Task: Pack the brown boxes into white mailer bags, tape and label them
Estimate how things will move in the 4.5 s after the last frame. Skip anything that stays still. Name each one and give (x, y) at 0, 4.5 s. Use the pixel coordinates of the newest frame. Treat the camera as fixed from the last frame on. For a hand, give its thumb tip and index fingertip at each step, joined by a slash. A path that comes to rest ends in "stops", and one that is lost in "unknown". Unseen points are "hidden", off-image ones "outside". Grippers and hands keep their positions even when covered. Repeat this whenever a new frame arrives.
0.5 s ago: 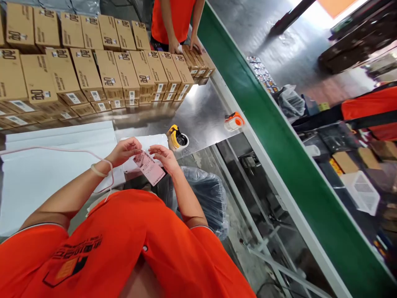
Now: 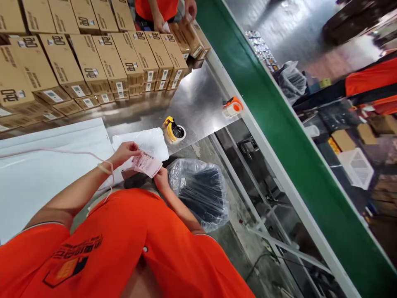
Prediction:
white mailer bag: (50, 170) (70, 183)
left hand: (145, 154)/(137, 151) (92, 156)/(84, 149)
right hand: (146, 168)/(149, 171) (111, 148)/(106, 139)

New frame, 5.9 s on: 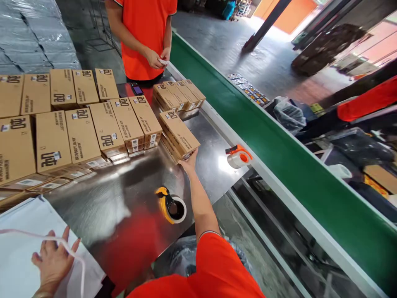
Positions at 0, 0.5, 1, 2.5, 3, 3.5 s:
brown cardboard box: hidden (177, 163) (135, 174) hidden (82, 271) outside
brown cardboard box: hidden (175, 173) hidden (152, 163) stops
white mailer bag: (40, 252) (40, 252) (40, 252) (40, 252) (40, 252) (50, 233)
left hand: (75, 240)/(62, 222) (73, 238)/(69, 225) (75, 237)/(70, 226) (39, 285)/(21, 274) outside outside

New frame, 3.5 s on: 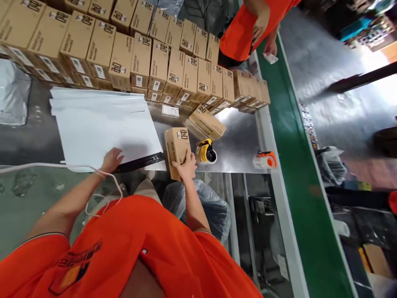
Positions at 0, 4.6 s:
right hand: (173, 163)/(186, 148) (202, 125)/(208, 109)

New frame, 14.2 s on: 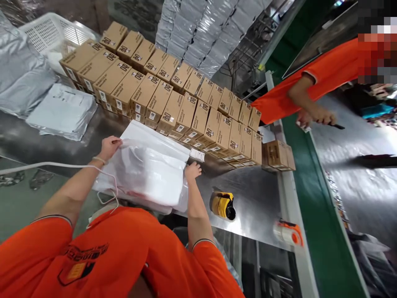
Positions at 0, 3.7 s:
right hand: (188, 164)/(188, 163) (183, 166)/(180, 174)

